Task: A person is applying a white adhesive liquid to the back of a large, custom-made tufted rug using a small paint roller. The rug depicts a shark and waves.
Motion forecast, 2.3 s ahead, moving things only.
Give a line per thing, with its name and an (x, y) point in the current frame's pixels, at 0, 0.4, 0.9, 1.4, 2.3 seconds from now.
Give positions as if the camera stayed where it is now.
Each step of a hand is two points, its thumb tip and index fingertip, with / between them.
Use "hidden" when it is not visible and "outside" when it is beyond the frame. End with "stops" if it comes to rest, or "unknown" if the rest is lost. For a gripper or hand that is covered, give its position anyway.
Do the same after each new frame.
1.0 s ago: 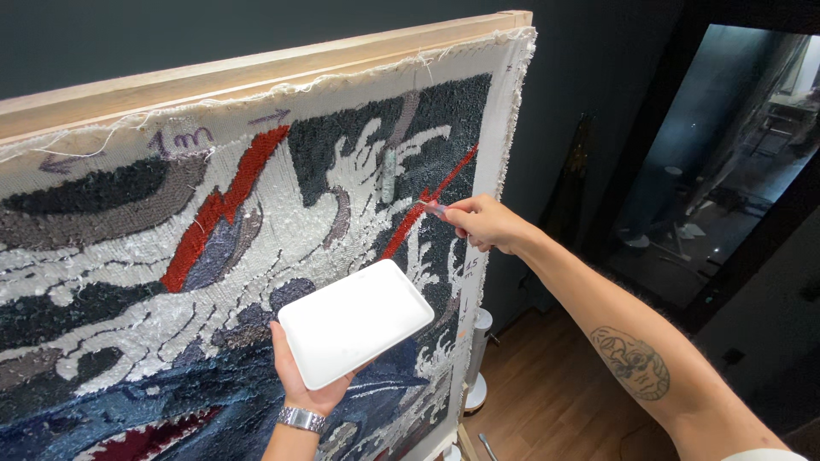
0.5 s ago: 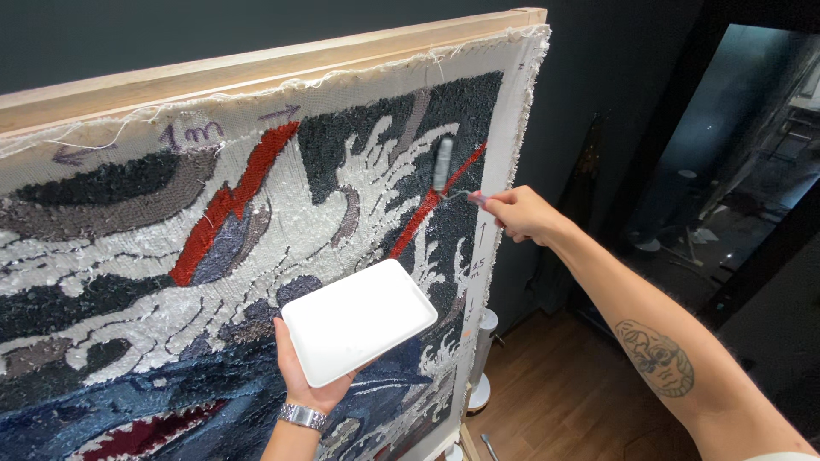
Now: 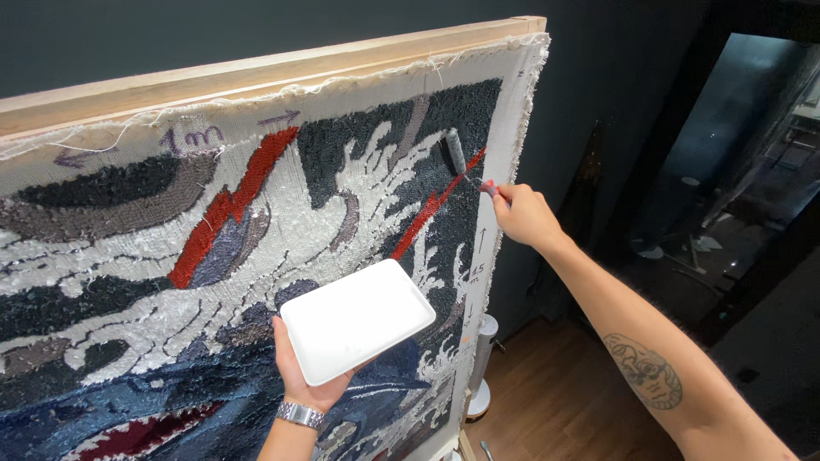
small paint roller with red handle: (468, 173) (452, 193) (457, 204) (463, 190) (471, 216)
right hand: (495, 196)/(502, 215) (473, 233)/(472, 215) (491, 253)/(481, 224) (492, 246)/(482, 217) (483, 265)/(484, 240)

